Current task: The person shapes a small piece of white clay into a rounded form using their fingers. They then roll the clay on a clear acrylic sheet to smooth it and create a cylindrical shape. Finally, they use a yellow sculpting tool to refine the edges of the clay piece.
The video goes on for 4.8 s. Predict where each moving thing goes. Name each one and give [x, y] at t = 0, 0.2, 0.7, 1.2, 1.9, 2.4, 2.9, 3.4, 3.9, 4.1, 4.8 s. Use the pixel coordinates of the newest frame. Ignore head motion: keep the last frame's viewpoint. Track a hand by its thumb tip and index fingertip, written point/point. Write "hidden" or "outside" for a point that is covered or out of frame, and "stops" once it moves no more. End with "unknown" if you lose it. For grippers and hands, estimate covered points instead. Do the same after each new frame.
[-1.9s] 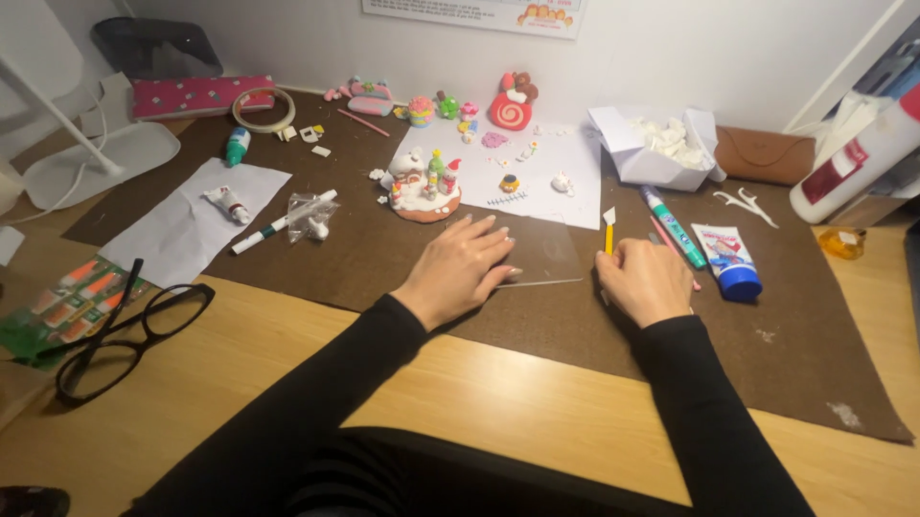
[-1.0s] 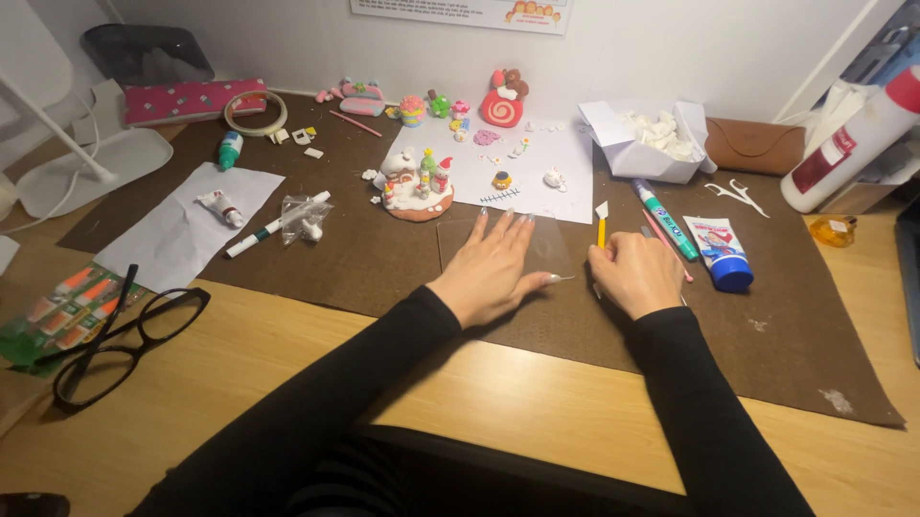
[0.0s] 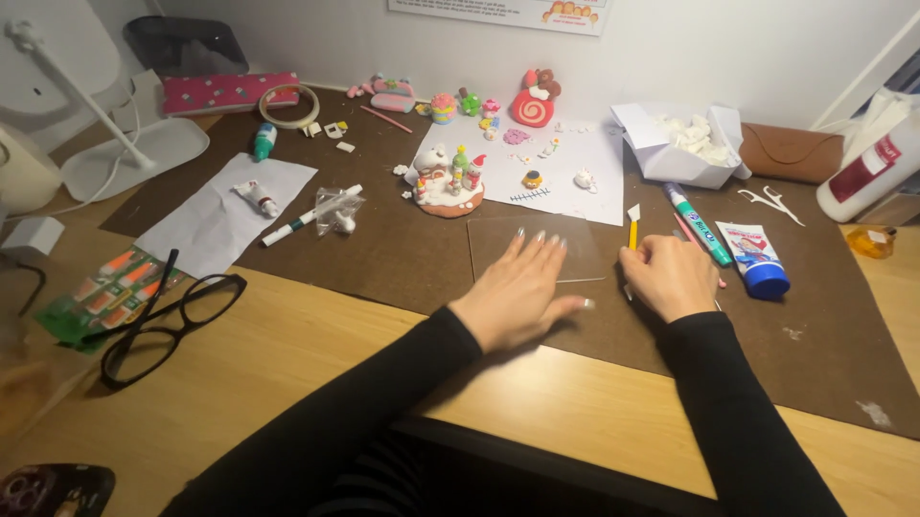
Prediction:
yellow sculpting tool with white tips: [632, 241] [632, 241] [632, 241] [632, 241] [664, 225] [660, 268] [677, 222] [651, 168] [617, 204] [614, 207] [638, 223]
left hand: [588, 303]/[561, 248] [588, 273]/[564, 226] [573, 263]/[551, 215] [547, 279]/[546, 241] [553, 277]/[546, 227] [535, 349]/[538, 308] [527, 277]/[532, 228] [543, 274]/[539, 237] [549, 270]/[541, 232] [546, 262]/[537, 226] [529, 265]/[542, 238]
right hand: [626, 253]/[639, 277] [625, 252]/[643, 277] [626, 253]/[644, 275] [630, 251]/[650, 274] [663, 229]/[663, 248] [662, 283]/[658, 305] [638, 227]/[642, 231] [637, 184]/[657, 138] [601, 221]/[614, 178] [600, 226]/[607, 183] [631, 196]/[625, 165]

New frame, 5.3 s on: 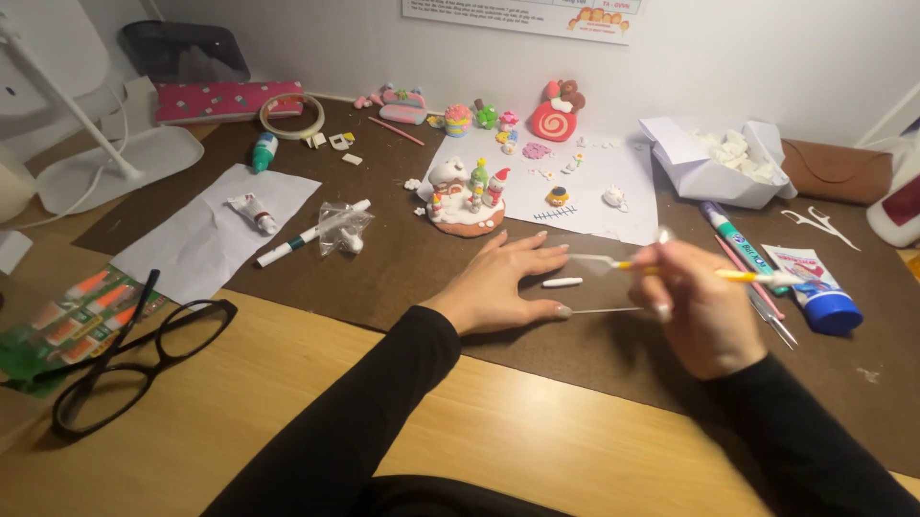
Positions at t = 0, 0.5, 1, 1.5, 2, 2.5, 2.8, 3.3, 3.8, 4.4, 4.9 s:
yellow sculpting tool with white tips: [684, 270] [651, 295] [645, 307] [654, 299] [662, 314] [659, 300] [661, 302] [656, 319] [659, 305] stops
left hand: [564, 314]/[570, 261] [569, 317]/[577, 267] [569, 317]/[575, 277] [568, 318]/[575, 278] [568, 316]/[575, 278] [570, 316]/[580, 268] [570, 316]/[585, 281] stops
right hand: [661, 245]/[635, 262] [601, 273]/[589, 278] [594, 286]/[582, 291] [605, 280]/[590, 288] [617, 290]/[599, 300] [612, 282]/[594, 290] [613, 281]/[595, 289] [607, 297]/[593, 309] [611, 285]/[595, 293] stops

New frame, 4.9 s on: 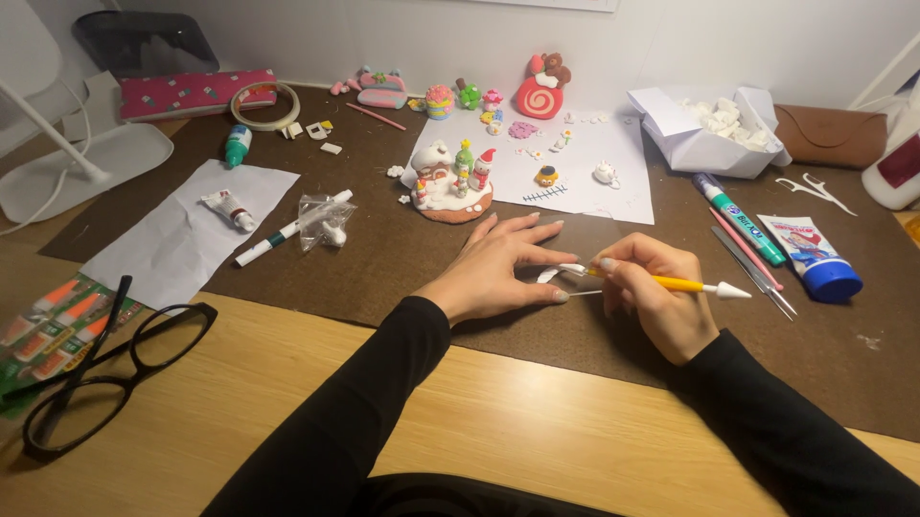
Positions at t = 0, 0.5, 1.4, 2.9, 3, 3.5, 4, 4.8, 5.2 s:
yellow sculpting tool with white tips: [658, 280] [666, 274] [666, 264] [664, 268] [666, 268] [695, 244] [651, 258] [636, 229] [633, 230]
small white clay roll: [551, 273] [552, 272] [556, 273] [557, 272] [557, 272] [567, 266] [586, 246] [561, 214] [560, 216]
left hand: [564, 299]/[574, 261] [563, 302]/[574, 257] [548, 263]/[551, 230] [548, 265]/[552, 231] [547, 264]/[554, 232] [567, 280]/[575, 255] [584, 253]/[582, 255] [550, 215]/[558, 207] [548, 213]/[559, 212]
right hand: [609, 262]/[593, 269] [618, 258]/[601, 267] [622, 247]/[605, 253] [617, 254]/[603, 263] [618, 253]/[605, 260] [655, 222]/[639, 223] [605, 231]/[592, 240] [585, 204]/[574, 216] [582, 206]/[572, 220]

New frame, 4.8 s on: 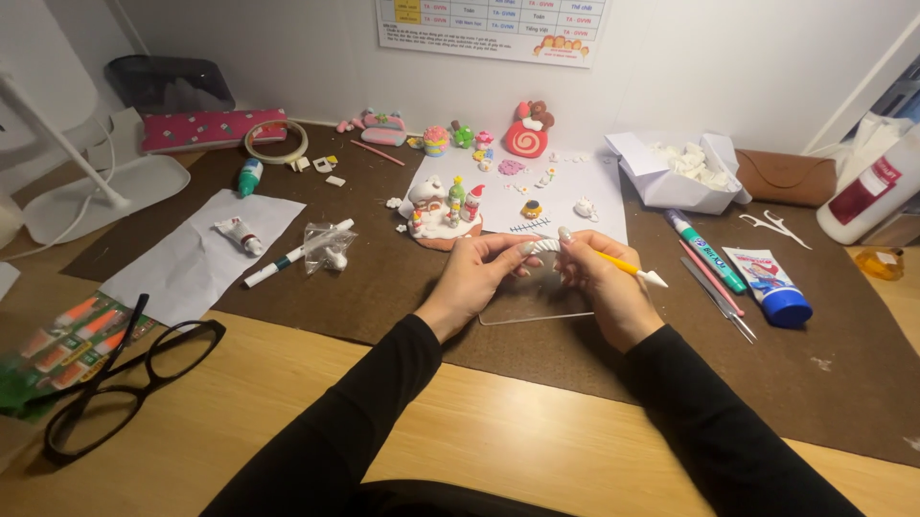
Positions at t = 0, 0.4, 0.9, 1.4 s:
left hand: [533, 246]/[541, 239] [530, 244]/[542, 243] [534, 250]/[539, 245] [528, 241]/[525, 250]
right hand: [565, 236]/[556, 247] [562, 238]/[553, 250] [560, 238]/[552, 252] [547, 253]/[536, 249]

